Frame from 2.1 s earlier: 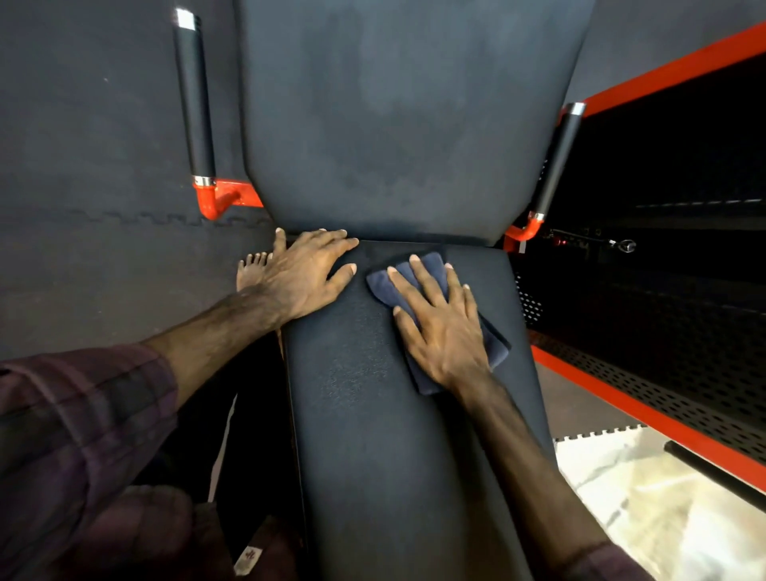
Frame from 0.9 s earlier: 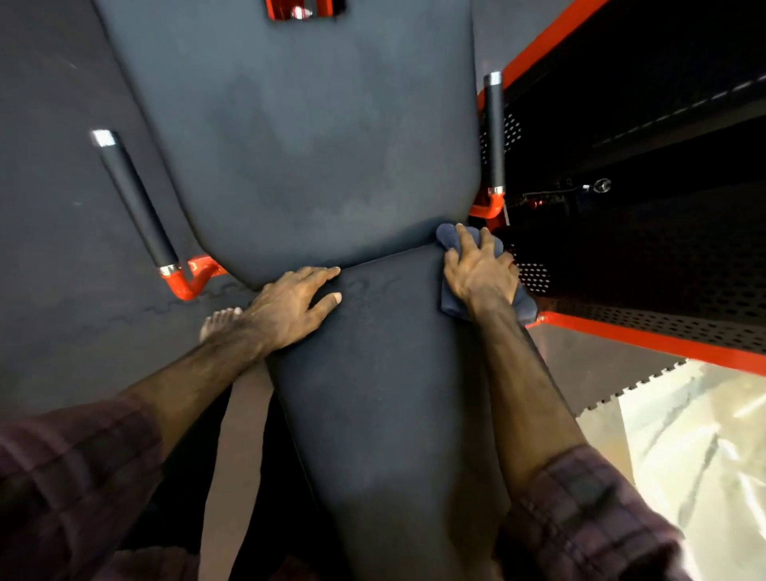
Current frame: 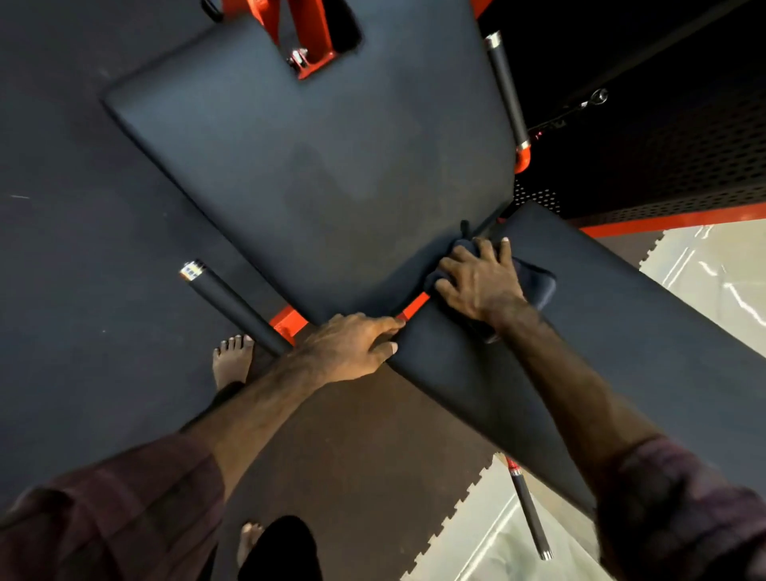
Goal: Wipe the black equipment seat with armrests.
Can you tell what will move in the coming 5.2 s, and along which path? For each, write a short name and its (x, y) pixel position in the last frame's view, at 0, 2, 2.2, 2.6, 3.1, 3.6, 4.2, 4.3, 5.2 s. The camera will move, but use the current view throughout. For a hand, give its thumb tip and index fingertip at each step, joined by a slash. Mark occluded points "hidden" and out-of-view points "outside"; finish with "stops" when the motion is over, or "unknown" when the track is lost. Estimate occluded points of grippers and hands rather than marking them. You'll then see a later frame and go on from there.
dark blue and purple cloth: (493, 284) hidden (506, 461) (526, 462) (549, 494) (647, 567) outside outside outside
left hand: (389, 343)/(401, 319) (407, 339)/(423, 330) (430, 361)/(448, 350) (497, 409)/(532, 402) (566, 474)/(616, 474) (639, 514)/(685, 516) outside outside outside

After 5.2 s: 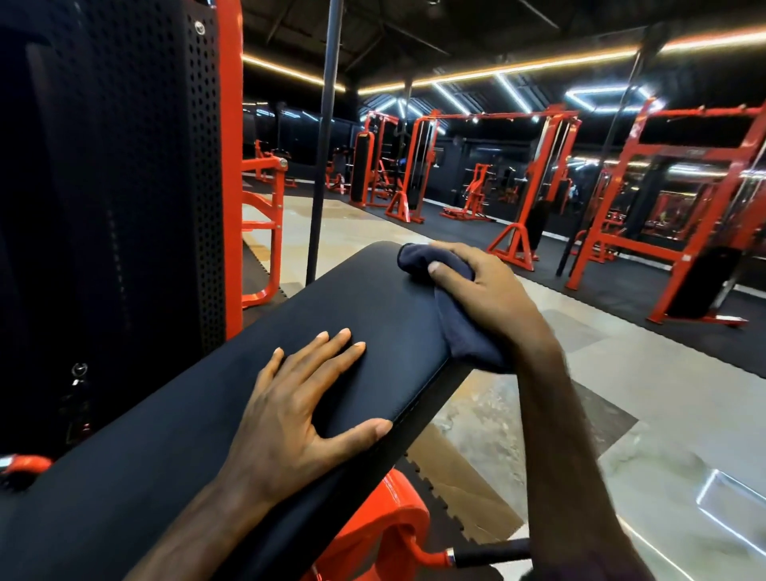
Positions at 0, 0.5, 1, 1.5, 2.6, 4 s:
dark blue and purple cloth: (457, 307) (445, 287) (435, 259) (403, 234) (306, 283) (163, 387)
left hand: (385, 421)/(361, 339) (374, 407)/(348, 337) (331, 371)/(308, 329) (325, 365)/(300, 329) (216, 443)/(200, 409) (46, 564)/(31, 530)
right hand: (437, 269)/(422, 248) (409, 268)/(392, 250) (376, 256)/(382, 250) (313, 259)/(344, 269) (242, 322)/(258, 319) (56, 453)/(95, 443)

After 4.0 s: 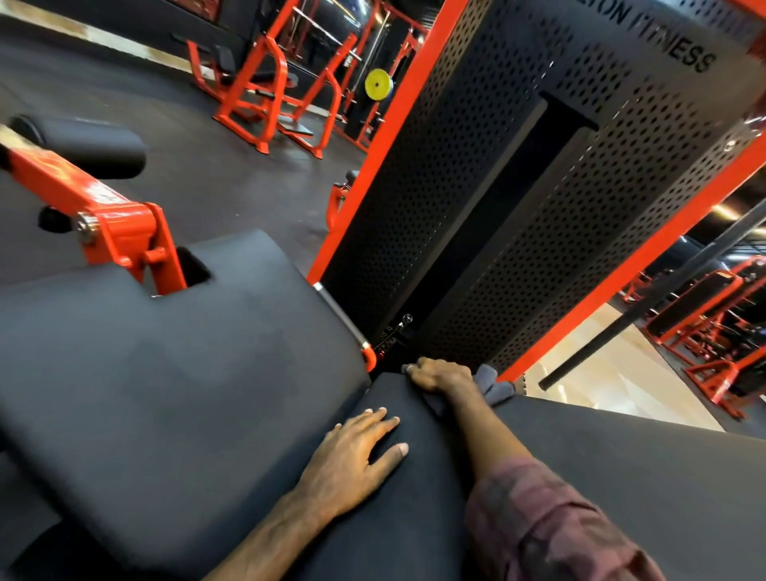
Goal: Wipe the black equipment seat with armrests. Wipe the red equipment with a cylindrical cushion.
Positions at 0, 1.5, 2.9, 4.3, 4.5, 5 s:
dark blue and purple cloth: (482, 386) (410, 379) (372, 486) outside outside outside
left hand: (402, 442)/(396, 409) (308, 506)/(314, 465) (76, 432)/(126, 434) outside outside outside
right hand: (409, 370)/(419, 381) (338, 412)/(351, 409) (327, 509)/(269, 486) outside outside outside

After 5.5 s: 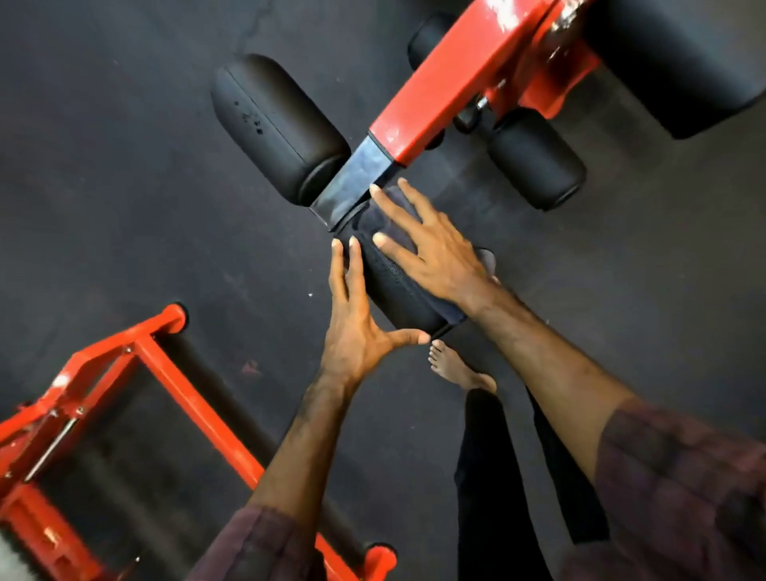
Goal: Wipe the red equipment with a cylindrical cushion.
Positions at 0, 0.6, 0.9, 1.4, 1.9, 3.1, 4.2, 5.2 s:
dark blue and purple cloth: (413, 246) (425, 268) (442, 302) (437, 276) (440, 276) (422, 256) (437, 287) (442, 294)
left hand: (432, 336)/(350, 244) (430, 343)/(361, 241) (434, 335)/(367, 232) (433, 334)/(363, 236) (443, 326)/(362, 232) (448, 324)/(368, 242) (432, 319)/(365, 236) (429, 325)/(352, 253)
right hand: (380, 237)/(381, 187) (393, 245)/(397, 198) (401, 256)/(400, 213) (401, 239)/(400, 199) (390, 245)/(387, 199) (393, 272)/(389, 223) (419, 309)/(407, 264) (422, 324)/(412, 276)

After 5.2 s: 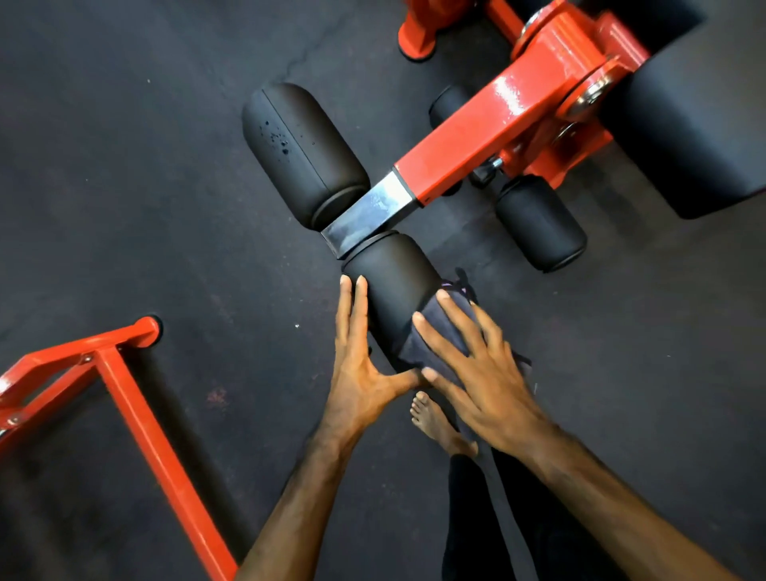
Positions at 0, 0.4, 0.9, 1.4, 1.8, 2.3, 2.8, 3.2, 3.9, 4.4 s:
dark blue and purple cloth: (452, 335) (436, 300) (429, 297) (432, 301) (428, 289) (421, 284) (432, 288) (435, 296) (431, 302) (304, 131)
left hand: (433, 369)/(361, 282) (452, 361)/(368, 270) (428, 376)/(354, 287) (446, 365)/(365, 276) (427, 384)/(356, 288) (447, 368)/(366, 275) (448, 372)/(358, 276) (422, 379)/(340, 285) (427, 353)/(354, 272) (326, 207)/(259, 177)
right hand: (427, 366)/(422, 313) (409, 308)/(406, 258) (406, 316)/(403, 265) (406, 294)/(403, 246) (401, 258)/(403, 217) (391, 257)/(393, 217) (397, 255)/(404, 219) (407, 273)/(408, 235) (406, 290)/(401, 251) (269, 91)/(279, 48)

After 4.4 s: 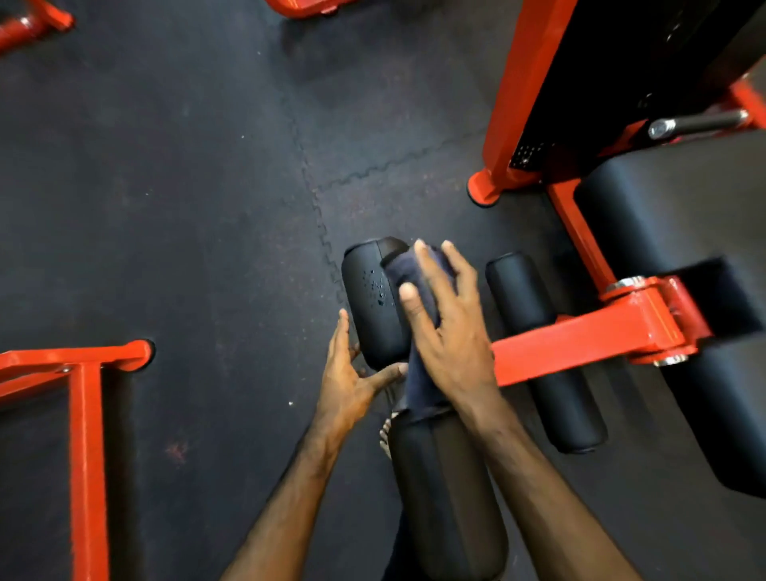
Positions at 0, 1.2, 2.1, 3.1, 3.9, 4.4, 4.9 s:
dark blue and purple cloth: (425, 323) (398, 289) (401, 292) (395, 283) (394, 284) (398, 284) (390, 290)
left hand: (406, 370)/(348, 312) (414, 341)/(348, 285) (424, 348)/(346, 295) (424, 353)/(351, 316) (422, 357)/(356, 330) (409, 339)/(353, 319) (416, 343)/(350, 329)
right hand: (410, 287)/(425, 248) (375, 272)/(395, 231) (376, 291)/(384, 246) (368, 275)/(375, 236) (369, 299)/(378, 258) (374, 302)/(385, 258) (367, 304)/(368, 263)

